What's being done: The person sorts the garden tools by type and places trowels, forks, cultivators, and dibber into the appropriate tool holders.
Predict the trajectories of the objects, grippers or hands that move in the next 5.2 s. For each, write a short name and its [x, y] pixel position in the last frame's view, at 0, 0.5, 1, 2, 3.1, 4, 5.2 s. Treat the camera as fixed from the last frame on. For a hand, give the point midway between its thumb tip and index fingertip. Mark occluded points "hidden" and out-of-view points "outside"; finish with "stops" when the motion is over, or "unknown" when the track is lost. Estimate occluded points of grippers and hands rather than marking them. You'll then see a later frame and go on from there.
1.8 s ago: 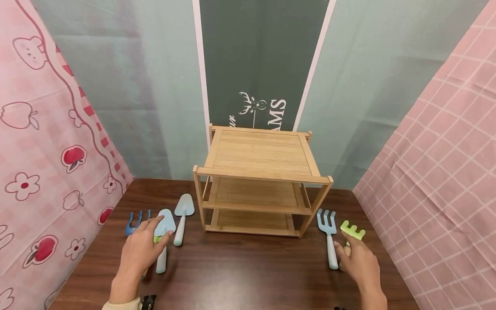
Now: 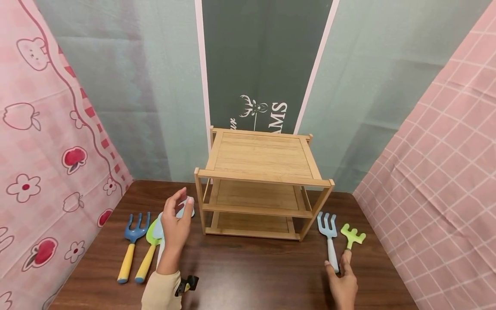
light blue garden fork: [330, 241] [330, 241] [330, 241] [330, 242] [333, 242] [336, 240] [353, 233]
left hand: [191, 197] [195, 184] [199, 176] [202, 178] stops
right hand: [345, 262] [345, 263] [344, 261] [340, 266] [347, 262] [351, 260] [371, 257]

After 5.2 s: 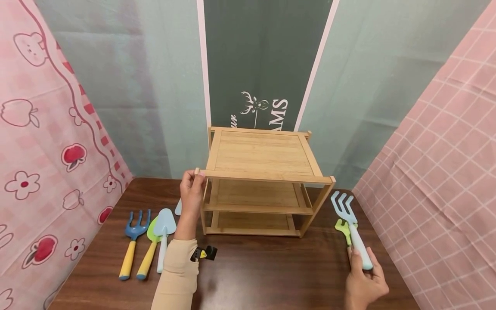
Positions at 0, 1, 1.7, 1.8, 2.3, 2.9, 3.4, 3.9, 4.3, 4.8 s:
light blue garden fork: [353, 229] [357, 205] [352, 192] [352, 190] [340, 181] [326, 164] [317, 154] [311, 150] [308, 150] [305, 150]
right hand: [371, 253] [379, 232] [374, 218] [373, 216] [363, 207] [350, 186] [337, 169] [329, 162] [323, 161] [321, 166]

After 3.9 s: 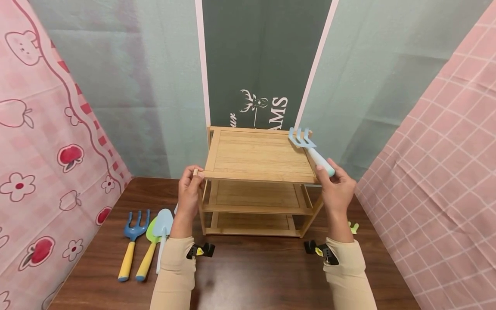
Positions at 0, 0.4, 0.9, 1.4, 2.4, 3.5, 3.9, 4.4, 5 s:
right hand: [330, 163] [325, 162] [322, 167] [320, 171] [319, 175] [320, 206] [326, 215] [332, 227] [342, 237]

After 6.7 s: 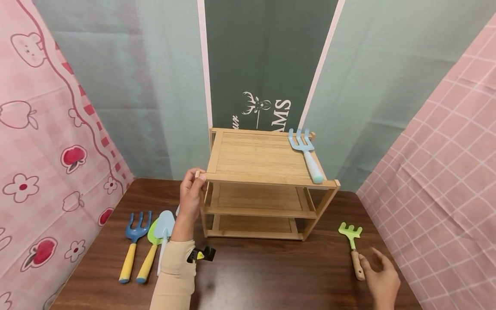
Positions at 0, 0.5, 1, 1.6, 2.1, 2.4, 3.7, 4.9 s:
green rake with wooden handle: [353, 249] [353, 249] [353, 249] [353, 249] [352, 249] [352, 249] [358, 244] [370, 237]
right hand: [376, 255] [378, 260] [371, 267] [365, 271] [363, 274] [367, 274] [377, 263] [394, 261]

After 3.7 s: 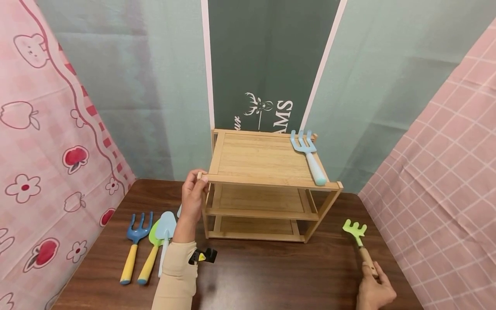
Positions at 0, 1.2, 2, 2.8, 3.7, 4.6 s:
green rake with wooden handle: [361, 246] [374, 241] [383, 227] [370, 208] [336, 189] [308, 169]
right hand: [380, 266] [397, 264] [409, 256] [398, 238] [363, 215] [332, 187]

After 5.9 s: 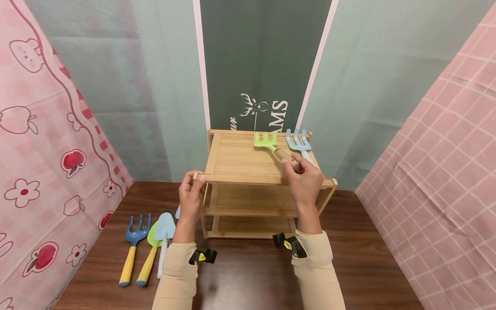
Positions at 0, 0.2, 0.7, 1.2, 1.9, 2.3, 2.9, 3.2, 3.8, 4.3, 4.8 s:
green rake with wooden handle: [276, 150] [274, 148] [273, 146] [272, 148] [267, 151] stops
right hand: [295, 157] [292, 153] [289, 147] [283, 156] [280, 165] [277, 168] [272, 171] [272, 172] [274, 171] [292, 174] [306, 176]

